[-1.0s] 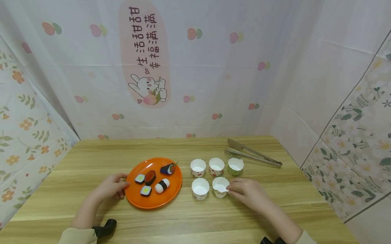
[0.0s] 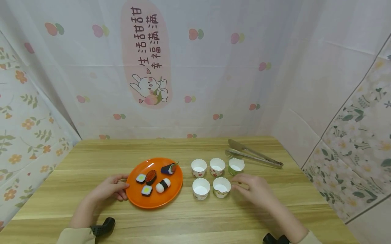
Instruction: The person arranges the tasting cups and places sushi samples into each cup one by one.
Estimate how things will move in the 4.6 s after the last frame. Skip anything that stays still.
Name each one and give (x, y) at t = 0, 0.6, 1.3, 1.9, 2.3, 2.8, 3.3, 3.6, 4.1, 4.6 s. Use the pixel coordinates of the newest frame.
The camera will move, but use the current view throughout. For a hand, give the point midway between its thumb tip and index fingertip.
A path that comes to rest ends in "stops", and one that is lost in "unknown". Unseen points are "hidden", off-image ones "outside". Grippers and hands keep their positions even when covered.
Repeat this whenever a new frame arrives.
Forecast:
right hand: (234, 185) (242, 165) (256, 150) (262, 151) (264, 155) (264, 158) (264, 160) (262, 162) (261, 163) (261, 160)

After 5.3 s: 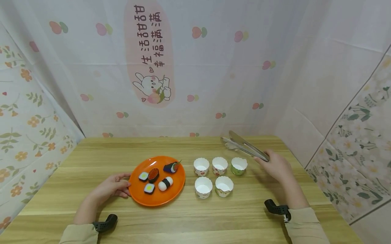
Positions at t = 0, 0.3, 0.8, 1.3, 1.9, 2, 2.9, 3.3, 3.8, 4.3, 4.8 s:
metal tongs: (247, 147) (243, 146) (237, 147) (230, 149) (220, 155) (217, 157) (201, 170) (197, 176) (191, 180) (190, 183) (187, 183)
right hand: (261, 156) (258, 154) (253, 155) (245, 157) (237, 163) (234, 165) (219, 177) (214, 181) (209, 186) (206, 189) (203, 189)

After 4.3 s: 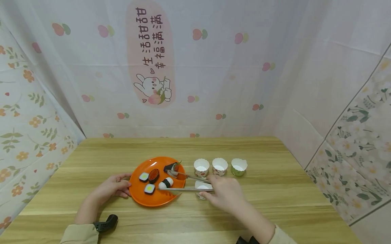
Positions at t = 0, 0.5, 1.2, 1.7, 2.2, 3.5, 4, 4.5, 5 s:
metal tongs: (190, 184) (187, 184) (186, 183) (186, 184) (188, 181) (207, 168) (215, 165) (219, 163) (220, 163)
white nigiri sushi with black band: (166, 184) (166, 184) (167, 182) (167, 183) (167, 180) (186, 164) (195, 161) (198, 160) (200, 161)
right hand: (206, 190) (203, 190) (203, 190) (203, 191) (206, 188) (223, 175) (231, 172) (236, 173) (236, 173)

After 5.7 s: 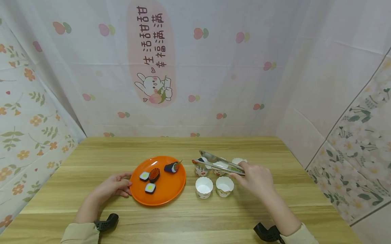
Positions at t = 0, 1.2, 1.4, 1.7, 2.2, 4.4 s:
metal tongs: (221, 163) (215, 164) (212, 165) (209, 165) (202, 163) (190, 167)
right hand: (238, 173) (233, 174) (231, 174) (228, 174) (219, 171) (205, 173)

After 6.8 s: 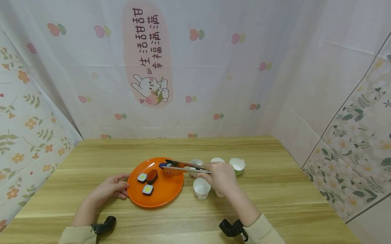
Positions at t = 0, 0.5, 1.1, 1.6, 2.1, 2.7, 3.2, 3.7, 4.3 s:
metal tongs: (188, 167) (190, 166) (194, 164) (199, 164) (209, 163) (218, 162) (230, 159) (236, 160) (240, 161)
cone-shaped sushi hand roll: (167, 165) (167, 164) (170, 161) (174, 161) (184, 160) (192, 159) (203, 156) (209, 157) (214, 160)
right hand: (201, 174) (203, 172) (209, 170) (216, 172) (225, 171) (236, 168) (247, 166) (253, 166) (256, 166)

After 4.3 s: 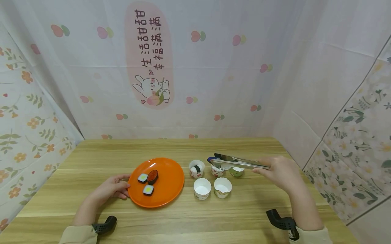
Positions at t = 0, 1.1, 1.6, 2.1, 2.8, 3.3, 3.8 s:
metal tongs: (240, 162) (244, 163) (243, 162) (240, 161) (235, 162) (226, 164) (218, 166)
right hand: (257, 167) (260, 168) (258, 168) (257, 166) (251, 168) (243, 169) (234, 172)

